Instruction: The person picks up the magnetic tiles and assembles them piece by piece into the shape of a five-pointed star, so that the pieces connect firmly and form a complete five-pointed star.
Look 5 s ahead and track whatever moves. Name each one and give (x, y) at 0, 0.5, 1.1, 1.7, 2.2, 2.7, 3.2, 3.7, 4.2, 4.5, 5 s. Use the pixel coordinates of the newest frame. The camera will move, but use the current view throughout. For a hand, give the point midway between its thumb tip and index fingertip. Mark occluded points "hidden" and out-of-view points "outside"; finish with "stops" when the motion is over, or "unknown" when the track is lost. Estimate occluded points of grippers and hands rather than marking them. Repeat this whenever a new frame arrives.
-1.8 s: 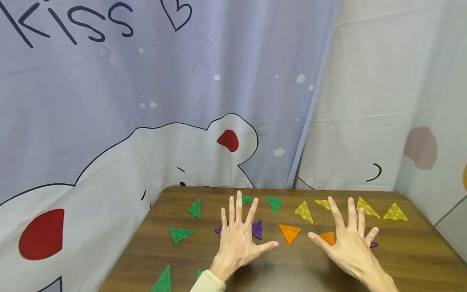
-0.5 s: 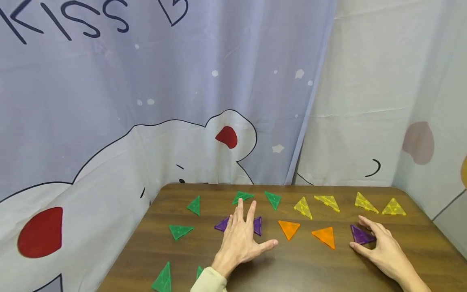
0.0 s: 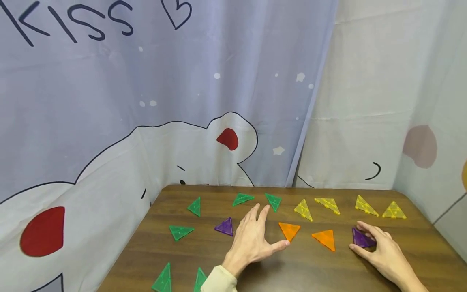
purple triangular magnetic tile: (361, 238) (361, 239) (359, 238) (359, 241) (356, 244) (356, 244) (352, 243) (350, 244) stops
orange triangular magnetic tile: (325, 238) (325, 238) (325, 238) (327, 239) (328, 240) (328, 240) (329, 239) (333, 241) (335, 240) stops
left hand: (275, 221) (304, 234) (318, 241) (318, 239) (321, 241) (323, 241) (326, 239) (328, 240) (328, 239) stops
right hand: (348, 232) (347, 232) (347, 233) (346, 232) (344, 234) (344, 237) (340, 239) stops

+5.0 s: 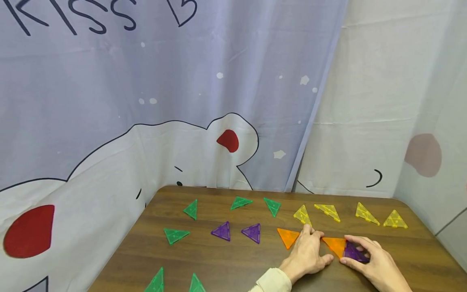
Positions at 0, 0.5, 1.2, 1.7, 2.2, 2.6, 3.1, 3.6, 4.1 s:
purple triangular magnetic tile: (353, 251) (349, 245) (346, 244) (346, 245) (343, 248) (343, 248) (338, 247) (333, 247) (329, 248)
orange triangular magnetic tile: (336, 245) (334, 239) (330, 238) (329, 240) (327, 241) (327, 242) (322, 241) (318, 242) (313, 241)
orange triangular magnetic tile: (287, 236) (287, 236) (290, 238) (290, 238) (291, 240) (293, 243) (297, 244) (301, 247) (304, 247)
left hand: (325, 245) (322, 245) (285, 236) (286, 240) (285, 241) (286, 243) (289, 244) (294, 247) (297, 248)
right hand: (337, 245) (333, 239) (331, 238) (330, 239) (327, 241) (327, 241) (322, 240) (318, 241) (314, 242)

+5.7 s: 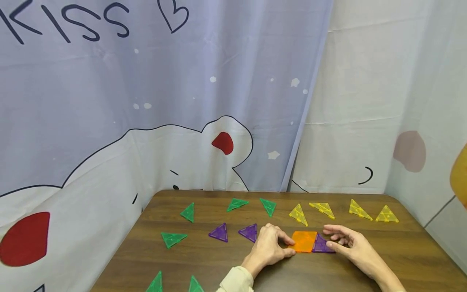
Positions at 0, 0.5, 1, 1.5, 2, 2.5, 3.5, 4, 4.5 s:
purple triangular magnetic tile: (250, 232) (250, 232) (250, 232) (251, 232) (255, 241) (263, 255) (292, 270) (307, 272) (309, 272)
left hand: (292, 247) (291, 247) (264, 226) (253, 231) (257, 243) (264, 257) (287, 268) (300, 268) (300, 257)

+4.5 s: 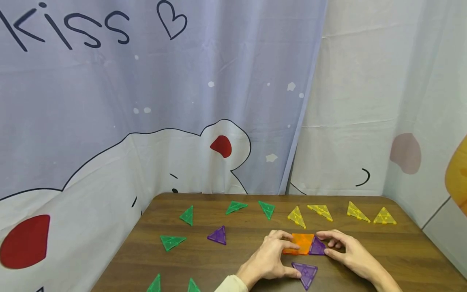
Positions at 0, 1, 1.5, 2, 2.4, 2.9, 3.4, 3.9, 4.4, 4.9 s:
purple triangular magnetic tile: (306, 273) (319, 272) (321, 269) (322, 264) stops
left hand: (298, 259) (310, 254) (313, 255) (313, 251) (313, 251) (312, 250) (303, 239) (265, 227) (230, 225) (219, 233)

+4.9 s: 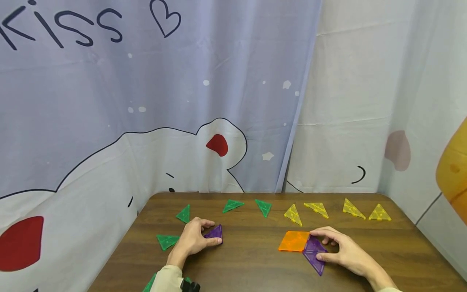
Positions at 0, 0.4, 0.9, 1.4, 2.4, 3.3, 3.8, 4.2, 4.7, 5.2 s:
purple triangular magnetic tile: (216, 234) (217, 235) (226, 242) (239, 245) (275, 258) (290, 259) (288, 263) stops
left hand: (216, 232) (218, 235) (226, 243) (236, 246) (271, 256) (279, 251) stops

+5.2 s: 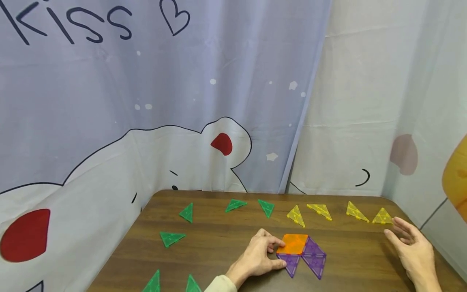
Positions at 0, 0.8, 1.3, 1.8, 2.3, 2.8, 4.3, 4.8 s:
yellow triangular magnetic tile: (382, 217) (382, 217) (382, 217) (382, 217) (382, 217) (382, 217) (382, 216) (375, 223)
yellow triangular magnetic tile: (355, 212) (355, 212) (355, 212) (355, 212) (355, 212) (355, 212) (357, 211) (365, 220)
left hand: (282, 254) (282, 253) (287, 233) (304, 223) (333, 207) (342, 201) (354, 221) (357, 224)
right hand: (383, 222) (383, 216) (381, 217) (380, 217) (380, 217) (381, 217) (379, 217) (371, 220)

